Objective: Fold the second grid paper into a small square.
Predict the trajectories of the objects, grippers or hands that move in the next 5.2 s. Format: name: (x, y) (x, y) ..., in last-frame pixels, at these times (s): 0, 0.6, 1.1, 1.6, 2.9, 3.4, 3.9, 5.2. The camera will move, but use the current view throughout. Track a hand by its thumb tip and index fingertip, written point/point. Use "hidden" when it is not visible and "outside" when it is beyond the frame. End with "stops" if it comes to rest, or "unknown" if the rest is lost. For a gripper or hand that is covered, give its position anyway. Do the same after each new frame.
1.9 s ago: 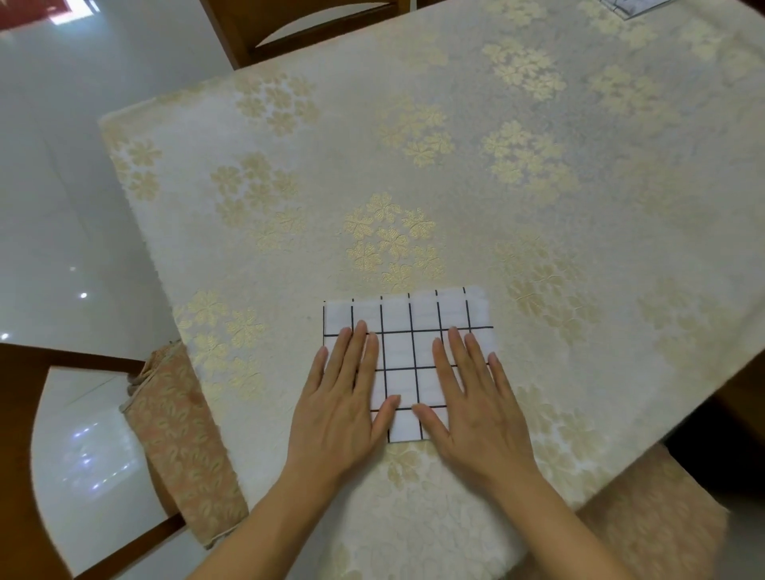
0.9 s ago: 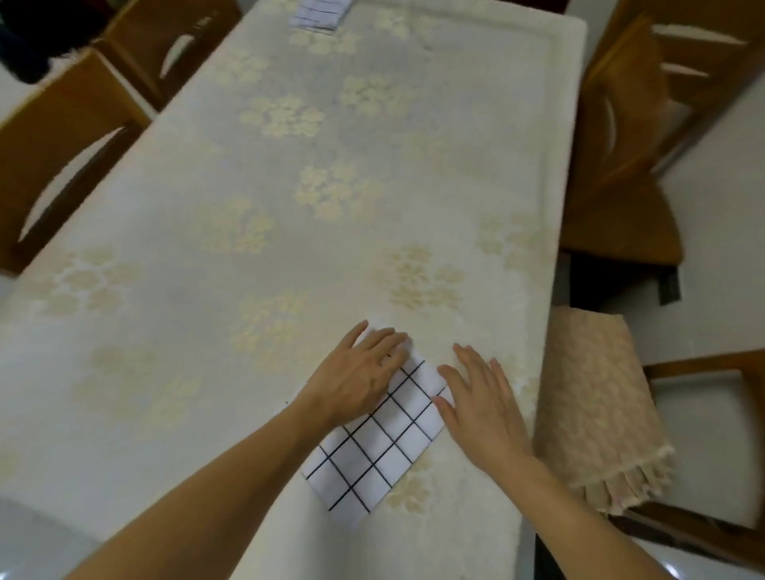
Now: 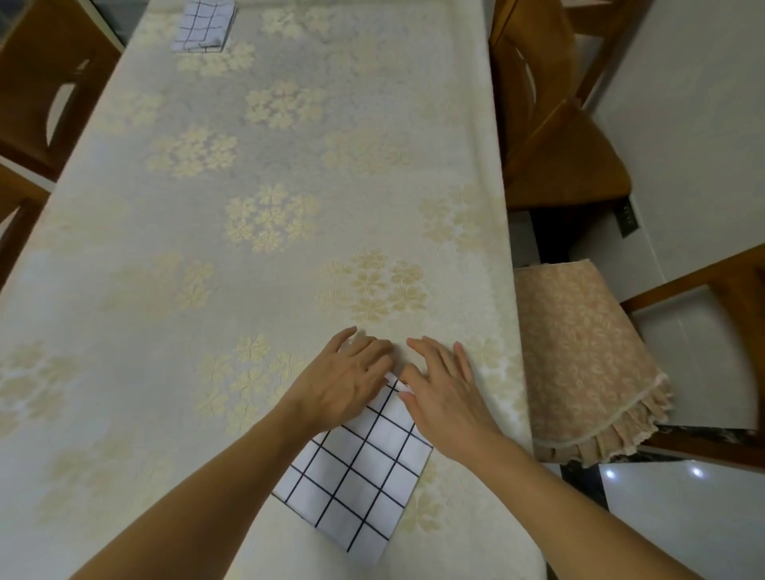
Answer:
white grid-patterned folded sheet: (359, 460) (389, 340) (406, 377) (453, 545) (449, 527) (440, 533) (453, 538) (443, 526)
left hand: (383, 377)/(386, 361) (356, 286)/(369, 281) (400, 448)/(411, 431) outside (431, 529)/(407, 467) (405, 531)/(374, 468) (373, 549)/(367, 547) (372, 537)/(380, 537)
right hand: (406, 393)/(409, 383) (422, 288)/(412, 285) (474, 435)/(447, 401) outside (462, 523)/(477, 452) (471, 526)/(491, 451) (520, 520)/(532, 515) (493, 486)/(496, 499)

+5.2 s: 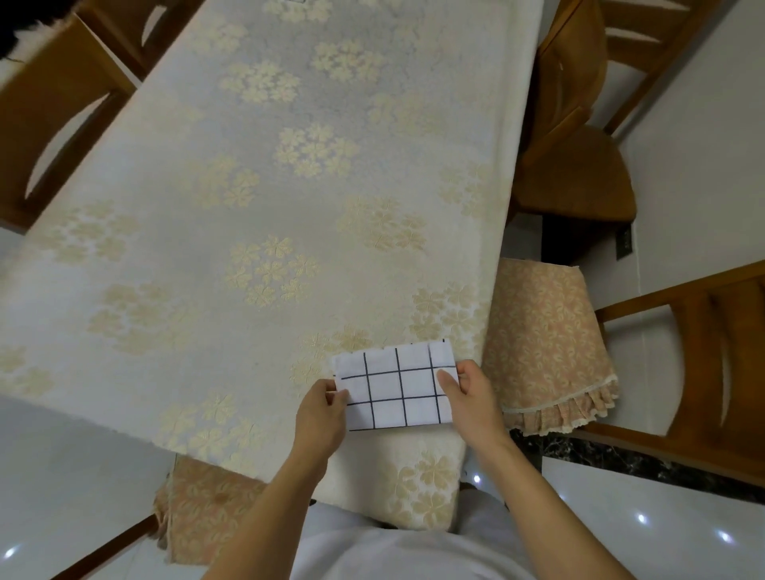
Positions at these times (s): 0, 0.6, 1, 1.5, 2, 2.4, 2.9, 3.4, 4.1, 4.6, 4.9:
white grid-patterned folded sheet: (396, 385) (394, 374) (384, 398) outside outside outside outside hidden outside outside outside
left hand: (341, 392)/(347, 395) (338, 376)/(356, 382) (321, 422)/(342, 438) outside outside outside unknown
right hand: (440, 374)/(439, 383) (441, 349)/(429, 349) (428, 338)/(454, 367) (346, 499)/(373, 510) outside outside outside outside outside outside outside

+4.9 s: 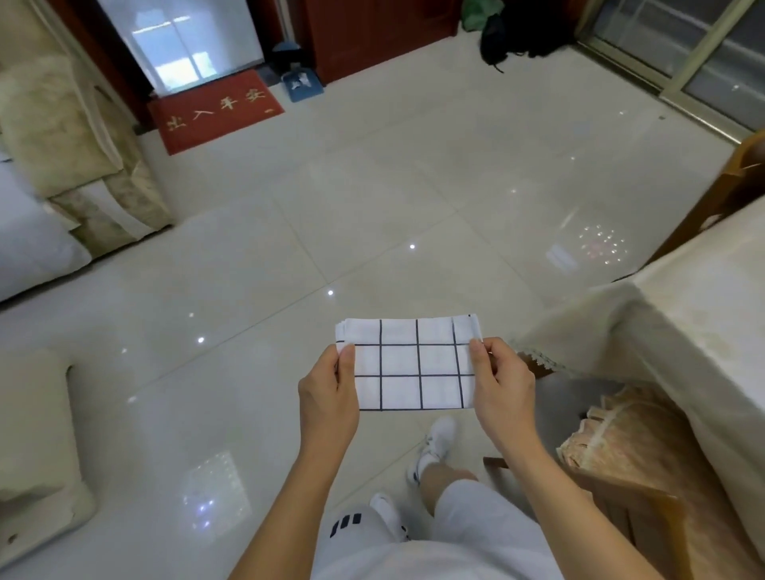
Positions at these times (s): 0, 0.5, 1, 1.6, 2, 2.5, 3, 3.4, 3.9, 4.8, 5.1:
white grid-patterned folded sheet: (409, 364) (493, 226) (569, 164) (593, 78) (616, 56) (684, 29) (749, 21) outside outside outside outside
left hand: (346, 348)/(356, 378) (446, 203)/(453, 223) (528, 139)/(520, 161) (562, 59)/(553, 71) (589, 39)/(582, 48) (657, 14)/(650, 20) (725, 2)/(711, 15) outside outside outside outside
right hand: (476, 344)/(471, 370) (547, 225)/(536, 244) (621, 172)/(608, 187) (636, 90)/(630, 100) (657, 69)/(646, 78) (723, 43)/(712, 53) outside outside outside outside outside

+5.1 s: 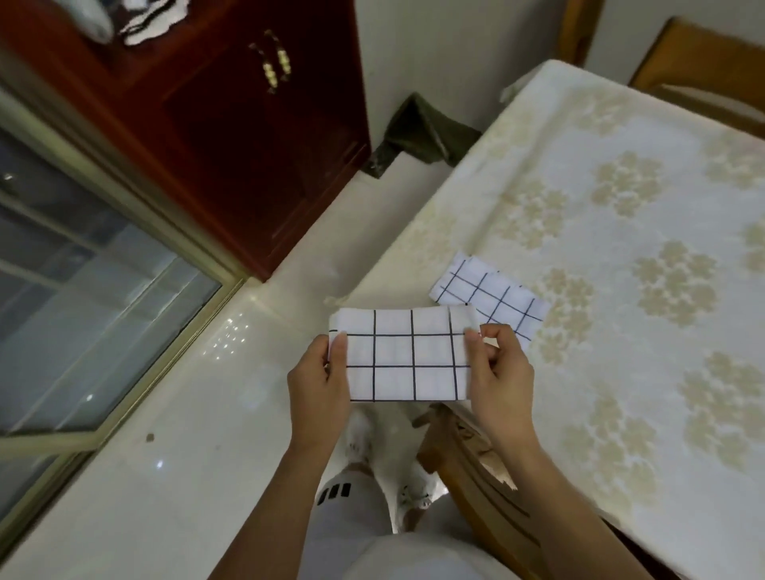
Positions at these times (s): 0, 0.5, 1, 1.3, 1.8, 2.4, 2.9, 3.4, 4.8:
white grid-patterned folded sheet: (405, 354) (476, 302) (503, 285) (499, 287) (502, 286) (500, 291) (495, 296) stops
left hand: (342, 338)/(353, 357) (431, 273)/(424, 288) (465, 261)/(455, 266) (463, 263)/(455, 266) (451, 271)/(444, 267) (448, 323)/(457, 291) (449, 328)/(456, 295) (444, 335)/(450, 300) (450, 345)/(451, 306)
right hand: (472, 333)/(469, 344) (541, 310)/(538, 317) (560, 305)/(555, 308) (551, 305)/(550, 311) (558, 334)/(564, 329) (489, 350)/(514, 328) (485, 356)/(514, 341) (484, 362)/(514, 346) (473, 365)/(514, 352)

